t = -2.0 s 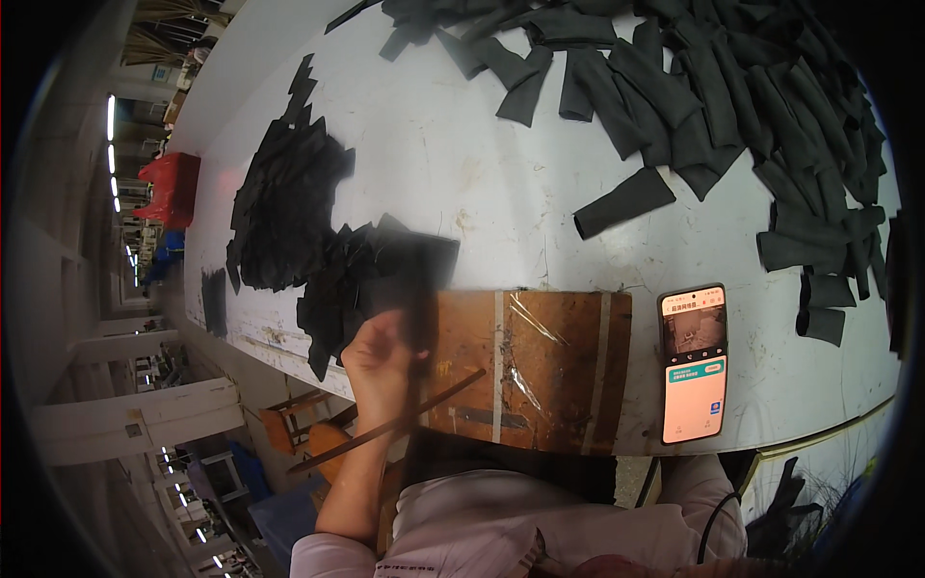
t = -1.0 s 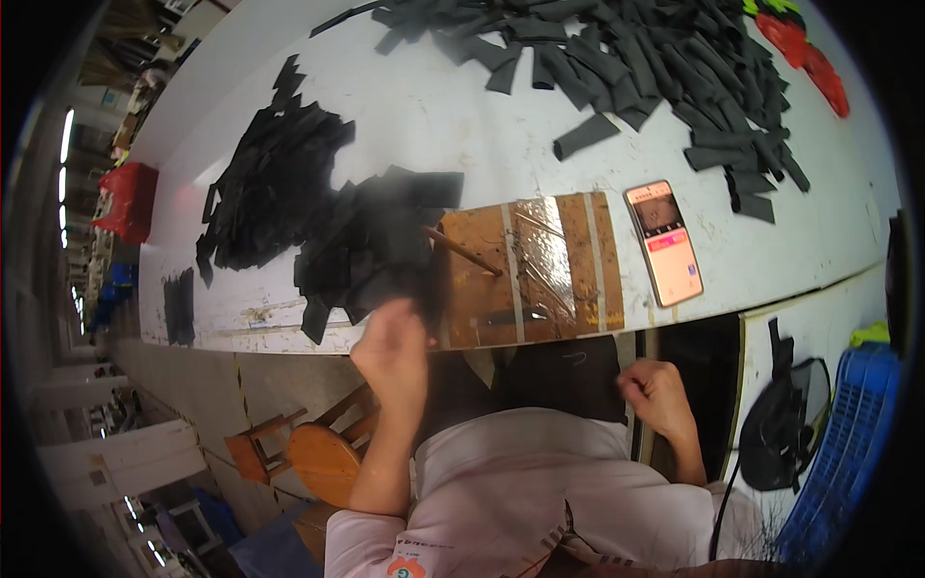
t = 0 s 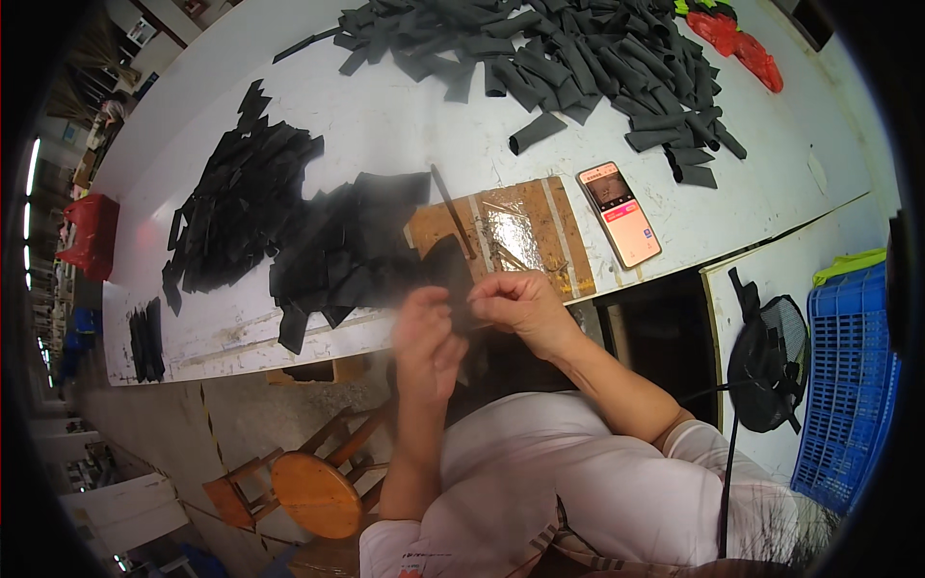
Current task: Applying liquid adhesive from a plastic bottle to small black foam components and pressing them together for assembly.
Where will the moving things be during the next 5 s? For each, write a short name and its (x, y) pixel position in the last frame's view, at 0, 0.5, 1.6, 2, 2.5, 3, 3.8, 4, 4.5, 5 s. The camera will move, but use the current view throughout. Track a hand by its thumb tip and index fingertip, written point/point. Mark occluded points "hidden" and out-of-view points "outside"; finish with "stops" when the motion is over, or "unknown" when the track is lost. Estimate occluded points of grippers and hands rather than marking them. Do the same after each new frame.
black fabric sleeve: (449, 275) (454, 268) (459, 285) (423, 188) (450, 217) (414, 206) (457, 210) (431, 213) (465, 195) (396, 178)
left hand: (446, 320)/(436, 293) (435, 303)/(432, 280) (435, 286)/(425, 268) (383, 188)/(417, 145) (423, 226)/(438, 191) (406, 212)/(410, 195) (427, 192)/(432, 172) (371, 199)/(388, 189) (474, 201)/(463, 178) (331, 193)/(340, 169)
right hand: (477, 306)/(476, 305) (457, 309)/(474, 305) (475, 272)/(480, 272) (452, 160)/(460, 189) (454, 204)/(468, 222) (460, 232)/(463, 190) (472, 218)/(456, 203) (470, 235)/(469, 222) (469, 237)/(485, 217) (453, 177)/(469, 173)

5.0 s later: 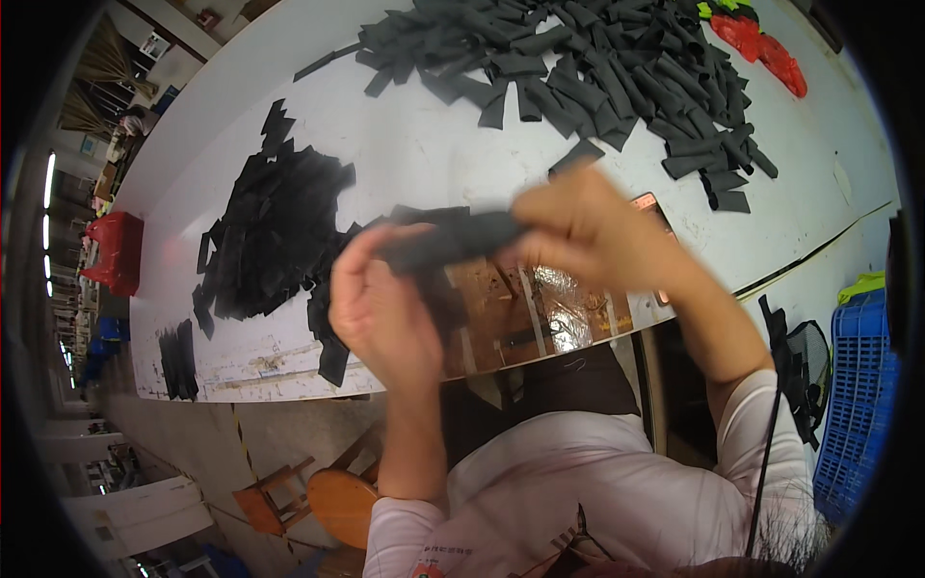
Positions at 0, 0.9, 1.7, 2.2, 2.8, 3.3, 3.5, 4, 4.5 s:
black fabric sleeve: hidden (408, 290) (527, 335) (533, 328) (512, 337) (509, 354) (506, 347) (509, 341) (546, 372)
left hand: (384, 259)/(391, 230) (376, 263)/(364, 242) (479, 392)/(480, 360) (493, 382)/(493, 369) (485, 362)/(483, 356) (497, 350)/(496, 346) (486, 347)/(480, 339) (507, 355)/(505, 343) (490, 368)/(501, 359)
right hand: (511, 244)/(525, 235) (494, 372)/(495, 340) (523, 343)/(509, 346) (525, 336)/(521, 347) (535, 347)/(551, 346) (515, 353)/(520, 350) (513, 344)/(519, 343) (521, 342)/(520, 345) (542, 367)/(543, 361)

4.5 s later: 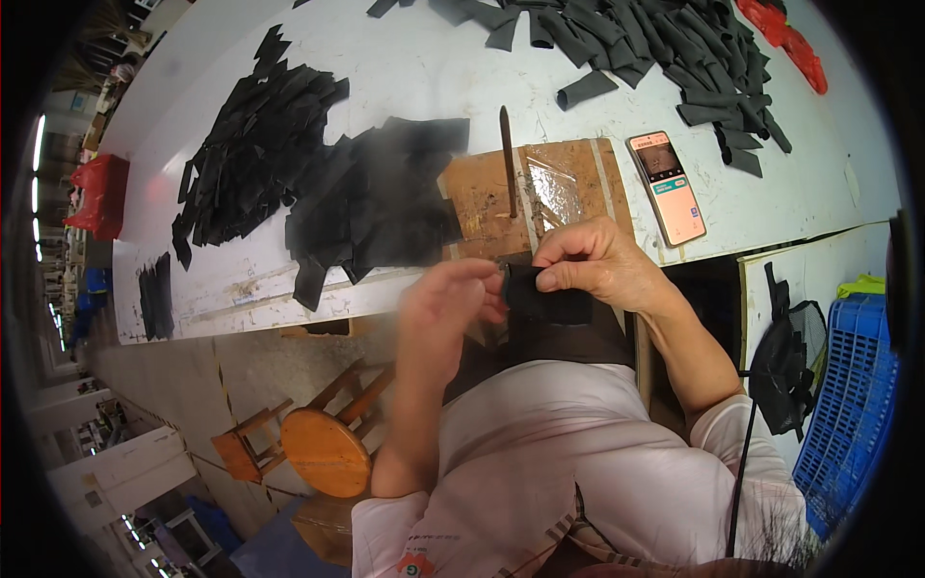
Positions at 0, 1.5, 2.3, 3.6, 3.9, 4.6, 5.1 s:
black fabric sleeve: (543, 295) (508, 242) (514, 215) (473, 163) (489, 162) (479, 175) hidden
left hand: (479, 285)/(491, 277) (500, 293)/(488, 262) (503, 248)/(489, 220) (441, 163)/(446, 142) (515, 153)/(506, 123) (427, 162)/(442, 148) (435, 147)/(431, 123)
right hand: (539, 290)/(539, 284) (519, 283)/(519, 284) (526, 232)/(529, 231) (509, 170)/(511, 145) (514, 186)/(531, 174) (504, 203)/(508, 189) outside

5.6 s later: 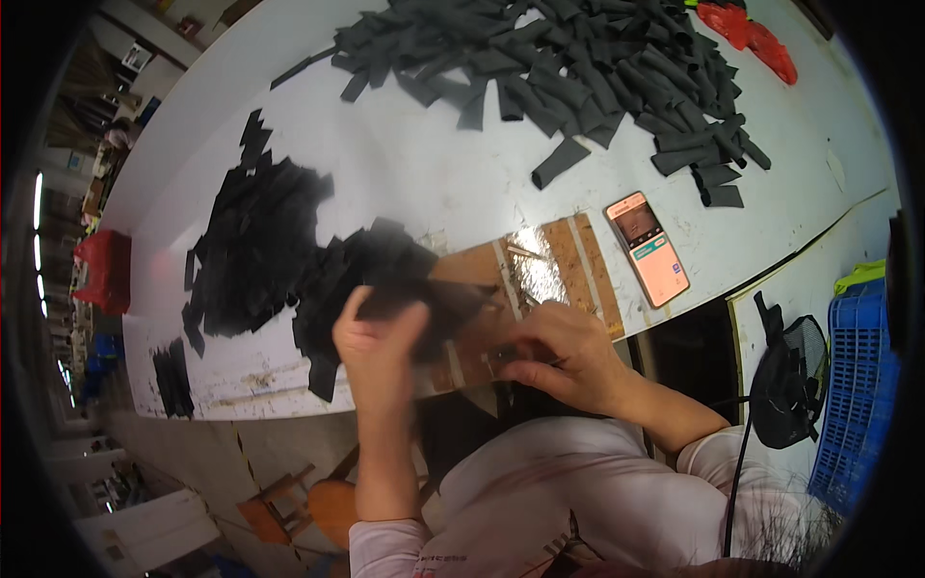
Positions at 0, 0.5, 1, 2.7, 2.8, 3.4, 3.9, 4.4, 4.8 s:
black fabric sleeve: (431, 306) (468, 362) (523, 400) (484, 333) (497, 345) (474, 336) (473, 279) (449, 292) (472, 272)
left hand: (424, 306)/(401, 287) (492, 383)/(477, 353) (482, 380)/(486, 353) (478, 363)/(467, 333) (484, 370)/(476, 335) (459, 351)/(445, 330) (438, 281)/(462, 253) (434, 301)/(435, 274) (500, 286)/(494, 261)
right hand: (509, 371)/(514, 340) (496, 381)/(493, 364) (513, 390)/(534, 371) (495, 348)/(500, 353) (499, 346)/(503, 351) (494, 331)/(505, 329) (481, 264)/(493, 285) (484, 298)/(490, 273) (510, 304)/(505, 291)

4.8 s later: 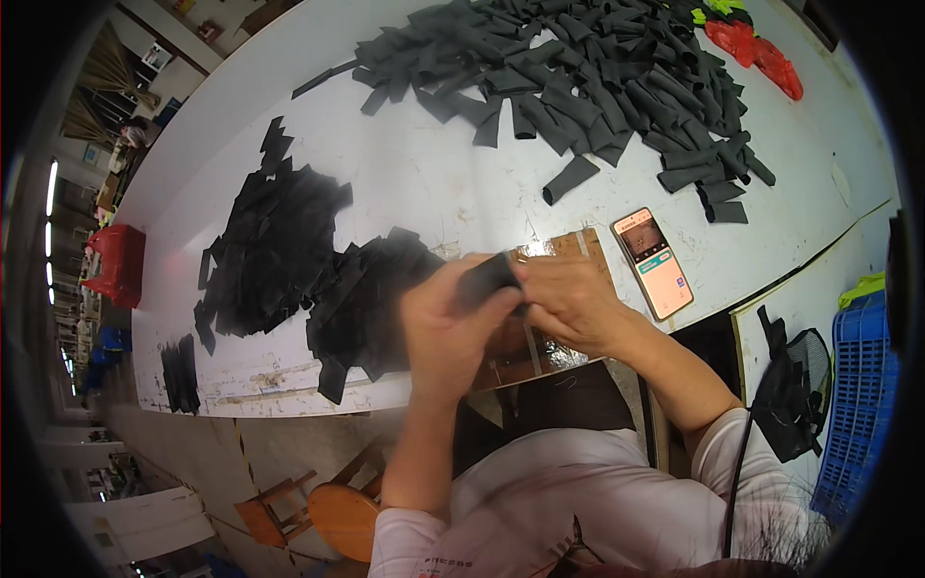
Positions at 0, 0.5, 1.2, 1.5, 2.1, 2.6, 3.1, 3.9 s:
black fabric sleeve: (487, 282) (495, 300) hidden hidden hidden hidden hidden hidden
black fabric sleeve: hidden hidden hidden (433, 331) (486, 347) (488, 355) (480, 376) (460, 372)
left hand: (513, 293)/(508, 270) (456, 299)/(467, 277) (418, 313)/(410, 306) (430, 339)/(428, 330) (448, 403)/(441, 380) (462, 392)/(461, 384) (473, 398)/(472, 395) (456, 383)/(447, 378)
right hand: (522, 313)/(517, 300) (518, 312)/(514, 301) (558, 129)/(558, 144) (493, 364)/(491, 375) (476, 352)/(467, 348) (479, 353)/(474, 350) (490, 405)/(486, 386) (482, 388)/(479, 377)

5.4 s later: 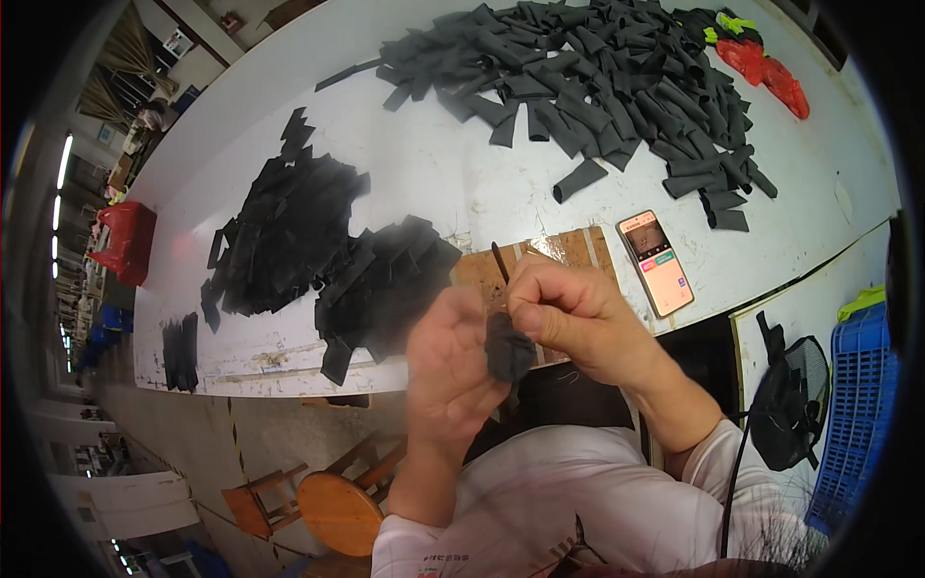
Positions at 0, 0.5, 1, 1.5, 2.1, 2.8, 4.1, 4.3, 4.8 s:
black fabric sleeve: (507, 350) (485, 252) (505, 272) (461, 268) (515, 259) (508, 267) (558, 37) hidden hidden
left hand: (476, 348)/(464, 301) (451, 252)/(476, 218) (493, 291)/(481, 251) (453, 271)/(459, 263) (527, 264)/(520, 256) (474, 257)/(483, 242) (339, 325)/(328, 322) (346, 323)/(340, 322) (336, 317)/(337, 315)
right hand: (509, 316)/(518, 325) (496, 233)/(504, 258) (498, 261)/(504, 277) (499, 286)/(515, 261) (518, 282)/(523, 278) (511, 280)/(515, 273) (551, 83)/(552, 94) (553, 129)/(560, 134) (456, 303)/(491, 275)

